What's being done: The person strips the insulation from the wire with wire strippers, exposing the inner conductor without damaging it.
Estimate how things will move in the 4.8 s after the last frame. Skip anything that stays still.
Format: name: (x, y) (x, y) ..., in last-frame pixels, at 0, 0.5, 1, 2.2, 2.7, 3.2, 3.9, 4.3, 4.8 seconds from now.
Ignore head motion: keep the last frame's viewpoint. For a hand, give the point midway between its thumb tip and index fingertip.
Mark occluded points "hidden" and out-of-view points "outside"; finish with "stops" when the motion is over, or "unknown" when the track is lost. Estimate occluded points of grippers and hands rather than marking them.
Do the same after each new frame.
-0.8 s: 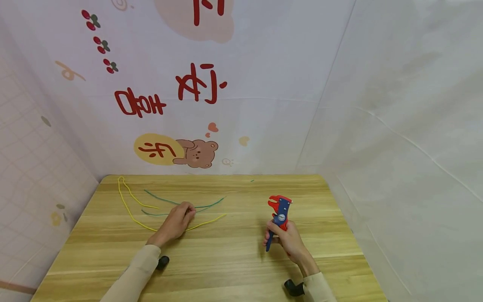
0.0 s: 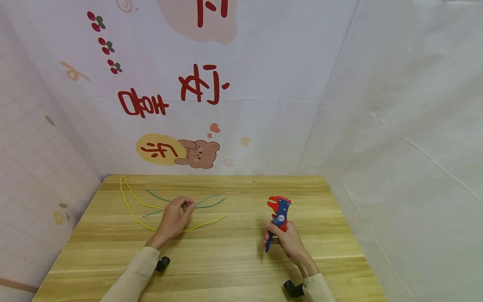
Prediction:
red and blue wire stripper: (278, 220) (275, 220) (269, 221) (260, 223) (259, 221) (258, 223) stops
short green wire: (182, 207) (187, 202) (197, 202) (209, 209) (211, 207) (210, 209) stops
left hand: (193, 206) (198, 203) (205, 204) (212, 213) (215, 212) (216, 213) (215, 218) stops
right hand: (267, 228) (263, 229) (257, 230) (247, 235) (246, 235) (245, 237) (244, 240) stops

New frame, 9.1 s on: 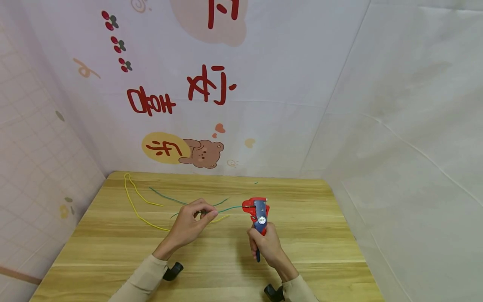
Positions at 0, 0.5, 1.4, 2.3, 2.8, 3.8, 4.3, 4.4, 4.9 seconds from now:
red and blue wire stripper: (260, 221) (261, 222) (272, 217) (276, 217) (277, 217) (275, 218) (275, 220) stops
short green wire: (212, 211) (211, 212) (201, 211) stops
left hand: (216, 216) (216, 216) (208, 215) stops
right hand: (249, 239) (249, 239) (259, 232) (262, 230) (262, 229) (260, 228) (260, 231) stops

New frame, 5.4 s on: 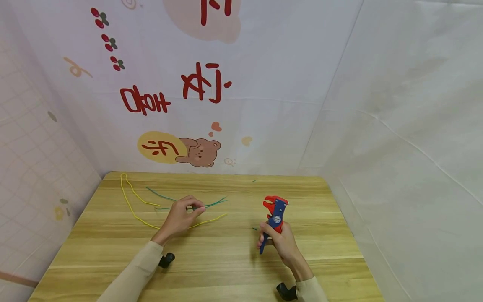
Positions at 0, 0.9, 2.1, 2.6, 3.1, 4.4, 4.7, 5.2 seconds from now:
short green wire: (193, 208) (191, 212) (189, 215) stops
left hand: (203, 211) (205, 214) (205, 216) (205, 216) (205, 216) (204, 213) (202, 215) (203, 223)

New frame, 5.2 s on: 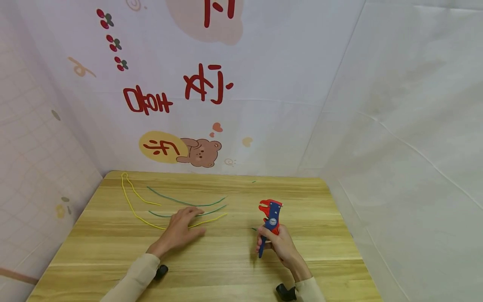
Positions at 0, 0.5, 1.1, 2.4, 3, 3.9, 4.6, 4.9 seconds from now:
red and blue wire stripper: (271, 224) (273, 224) (272, 224) (272, 225) (270, 225) (264, 226) (260, 222) (258, 220)
right hand: (258, 233) (260, 233) (260, 233) (260, 233) (259, 233) (251, 236) (248, 233) (246, 234)

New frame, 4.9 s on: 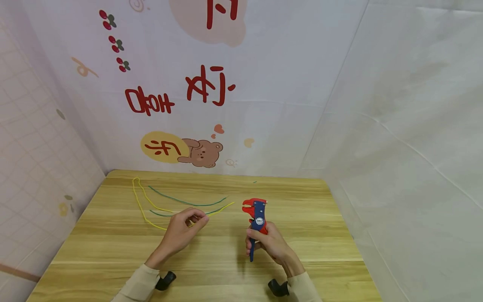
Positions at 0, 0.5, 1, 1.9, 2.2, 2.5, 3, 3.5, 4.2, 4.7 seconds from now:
red and blue wire stripper: (258, 222) (255, 223) (252, 222) (250, 220) (249, 221) stops

